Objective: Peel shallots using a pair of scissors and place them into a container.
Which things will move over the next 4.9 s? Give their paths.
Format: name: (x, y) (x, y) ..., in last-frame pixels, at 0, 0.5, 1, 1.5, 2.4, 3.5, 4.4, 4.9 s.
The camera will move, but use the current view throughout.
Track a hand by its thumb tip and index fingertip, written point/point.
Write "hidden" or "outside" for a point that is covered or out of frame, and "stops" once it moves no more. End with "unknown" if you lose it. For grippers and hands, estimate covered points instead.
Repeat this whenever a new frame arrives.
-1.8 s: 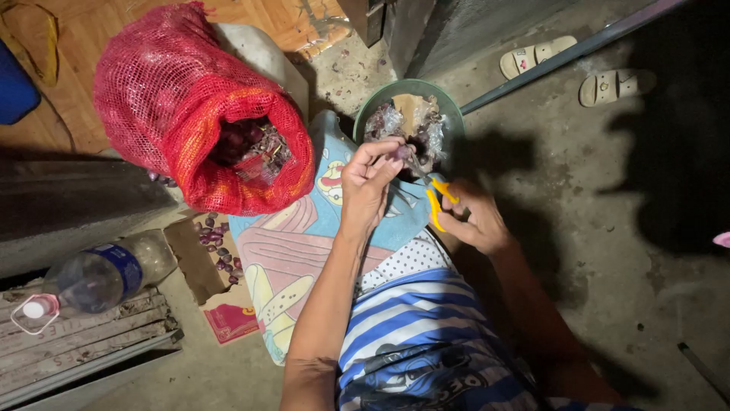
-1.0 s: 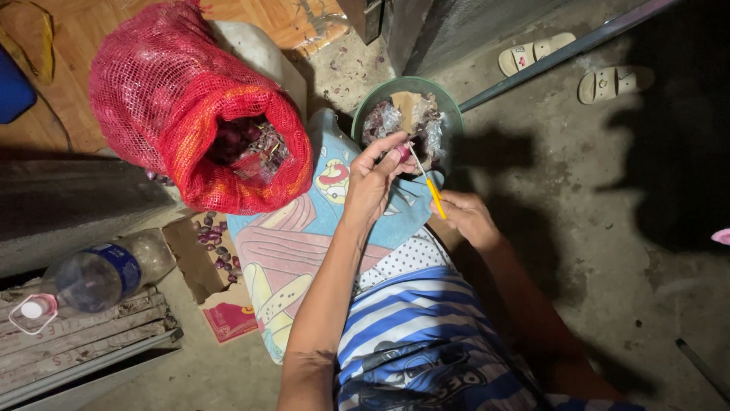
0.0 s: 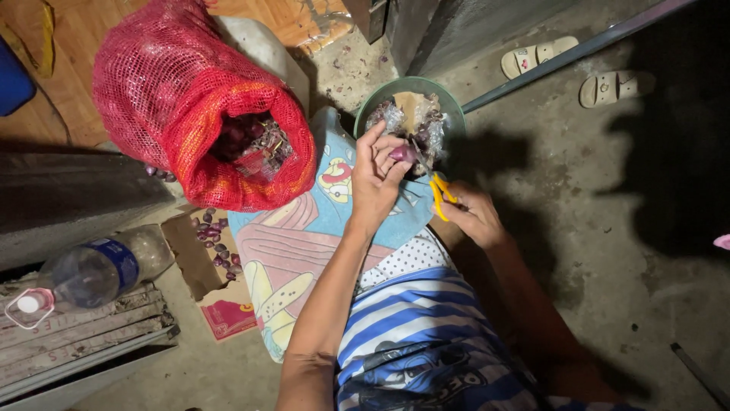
yellow-handled scissors: (433, 178) (438, 163) (453, 144) (439, 149) (438, 146) (480, 136) (453, 144) (447, 146)
small purple shallot: (401, 154) (387, 152) (230, 245) hidden hidden hidden hidden hidden
left hand: (408, 163)/(383, 124) (390, 161)/(366, 127) (226, 244)/(219, 237) (288, 169)/(282, 166) (279, 131)/(263, 119) (303, 139)/(304, 125) (298, 148)/(296, 140) (265, 157)/(266, 147)
right hand: (441, 207)/(437, 203) (454, 184)/(451, 193) (458, 157)/(468, 160) (447, 164)/(447, 161) (446, 162)/(448, 159) (485, 161)/(485, 158) (460, 168)/(468, 164) (454, 170)/(460, 166)

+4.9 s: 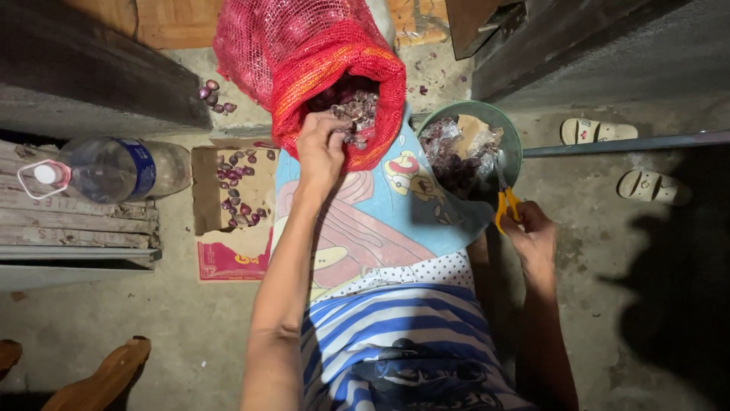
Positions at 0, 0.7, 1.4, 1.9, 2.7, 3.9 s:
yellow-handled scissors: (505, 194) (518, 195) (513, 189) (469, 201) (483, 208) (490, 223)
small purple shallot: hidden hidden hidden (416, 147) (461, 178) (476, 178)
clump of dry shallot skins: (341, 128) (444, 143) hidden hidden hidden hidden
left hand: (336, 132)/(344, 124) (437, 166)/(445, 159) (355, 146)/(354, 123) (412, 162)/(416, 136) (460, 190)/(462, 172) (465, 180)/(470, 170)
right hand: (503, 219)/(508, 217) (513, 215)/(515, 213) (508, 212)/(514, 209) (474, 222)/(485, 214) (478, 236)/(499, 229) (483, 252)/(502, 237)

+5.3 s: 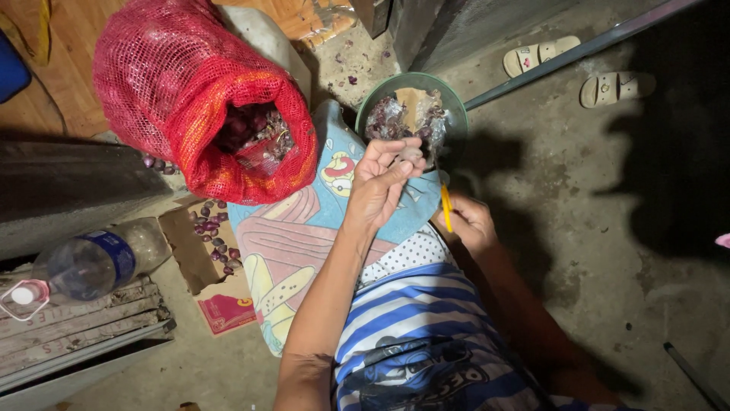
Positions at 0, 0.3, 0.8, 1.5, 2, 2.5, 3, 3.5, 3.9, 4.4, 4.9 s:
yellow-handled scissors: (444, 192) (438, 188) (447, 185) (439, 192) (437, 194) (437, 192) (440, 191) (434, 189) (442, 190) (462, 189) (438, 174)
small purple shallot: (411, 155) (412, 158) (403, 156) (403, 165) (400, 162) (397, 165) (393, 160) (398, 164) (408, 159) (370, 172) hidden
left hand: (407, 165)/(402, 144) (405, 165)/(402, 149) (394, 158)/(397, 144) (391, 157)/(396, 150) (392, 156)/(387, 142) (389, 154)/(386, 144) (386, 153)/(377, 136) (389, 151)/(385, 144) (412, 168)/(405, 141) (372, 187)/(366, 161) (200, 244)/(198, 237)
right hand: (445, 216)/(440, 213) (442, 217)/(451, 211) (451, 210)/(446, 208) (450, 214)/(453, 211) (449, 217)/(456, 216) (449, 211)/(457, 215) (449, 212)/(459, 213) (444, 211)/(446, 212) (447, 210)/(451, 214) (466, 211)/(471, 212) (443, 196)/(446, 190)

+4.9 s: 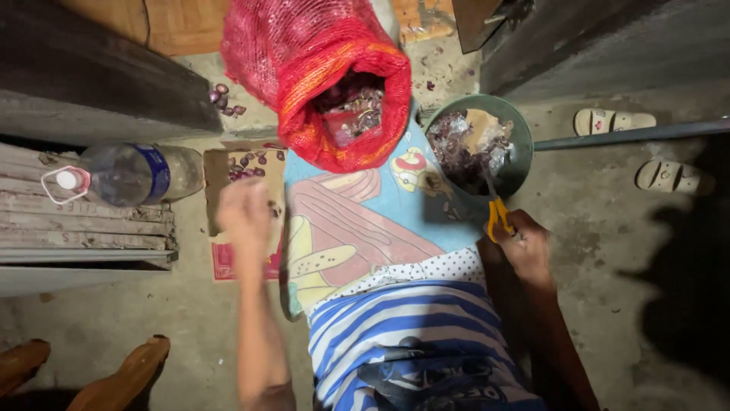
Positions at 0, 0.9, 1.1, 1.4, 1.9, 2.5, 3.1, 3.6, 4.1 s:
yellow-handled scissors: (495, 203) (494, 199) (489, 201) (483, 201) (477, 196) (492, 209) (504, 219) (491, 216) (500, 212)
small purple shallot: hidden hidden hidden (343, 105) (443, 159) (484, 180) (486, 176) (475, 177) (481, 176)
left hand: (258, 188)/(257, 181) (340, 107)/(345, 91) (346, 108)/(340, 88) (352, 108)/(341, 100) (448, 172)/(442, 150) (488, 192)/(488, 172) (477, 175)/(487, 168) (471, 182)/(475, 168) (475, 184)/(482, 162)
right hand: (494, 226)/(497, 221) (493, 224)/(501, 220) (490, 224)/(501, 223) (486, 226)/(493, 221) (476, 226)/(490, 221) (484, 234)/(480, 234) (495, 242)/(493, 240) (486, 247)/(492, 228) (496, 237)/(491, 242)

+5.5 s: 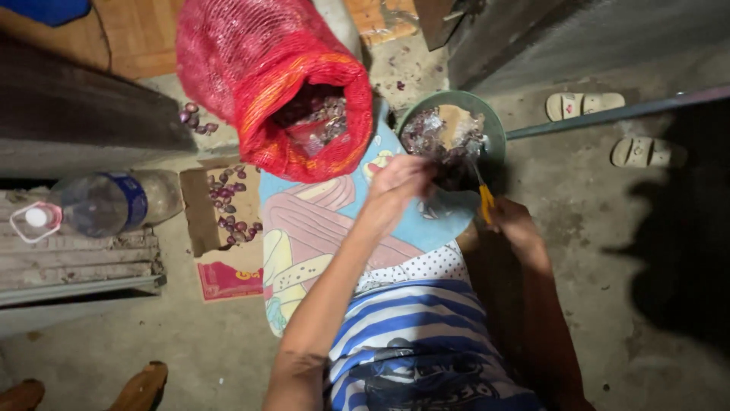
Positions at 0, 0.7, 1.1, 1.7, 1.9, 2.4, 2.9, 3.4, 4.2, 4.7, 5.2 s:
yellow-handled scissors: (484, 191) (477, 182) (462, 158) (381, 117) (396, 119) (388, 124) (389, 124) (425, 119) (574, 144) (537, 142) (498, 149)
small purple shallot: (424, 168) (209, 222) hidden hidden hidden hidden hidden hidden hidden hidden hidden
left hand: (423, 182)/(428, 162) (208, 218)/(203, 216) (318, 183)/(315, 166) (341, 133)/(350, 107) (362, 134)/(365, 109) (345, 136)/(349, 116) (336, 132)/(341, 119) (358, 144)/(359, 119) (345, 118)/(348, 111) (342, 114)/(340, 108) (343, 118)/(337, 110)
right hand: (486, 211)/(484, 213) (480, 192)/(485, 206) (465, 181)/(472, 179) (377, 142)/(368, 137) (390, 145)/(386, 147) (386, 151)/(374, 144) (391, 148)/(390, 161) (428, 146)/(424, 162) (561, 165)/(537, 164) (534, 164)/(507, 167) (491, 174)/(477, 176)

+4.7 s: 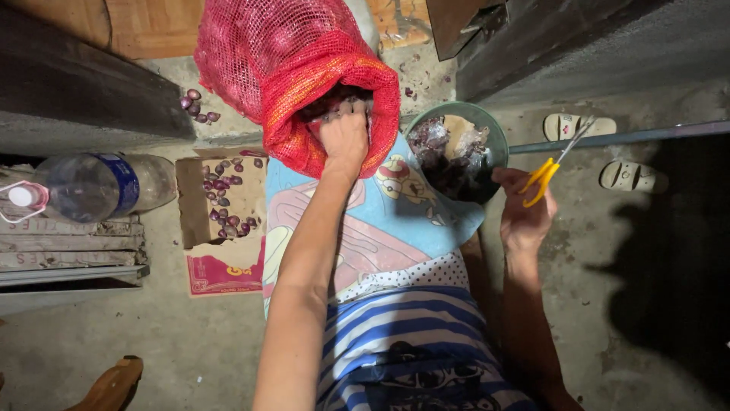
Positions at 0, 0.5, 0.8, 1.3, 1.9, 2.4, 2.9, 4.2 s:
yellow-handled scissors: (552, 167) (513, 169) (485, 176) (436, 199) (453, 203) (461, 207) (465, 220) (479, 222)
small purple shallot: hidden hidden (339, 123) (401, 151) (429, 163) (444, 171) (460, 180) (462, 180)
left hand: (357, 117)/(355, 111) (358, 120)/(353, 112) (348, 130)/(339, 115) (384, 147)/(400, 133) (424, 173)/(426, 152) (439, 180)/(443, 161) (454, 187)/(460, 168) (460, 183)/(468, 168)
right hand: (547, 188)/(520, 188) (504, 193)/(490, 193) (479, 197)/(465, 191) (440, 225)/(450, 215) (455, 234)/(470, 225) (461, 236)/(460, 223) (465, 248)/(462, 261) (479, 243)/(483, 244)

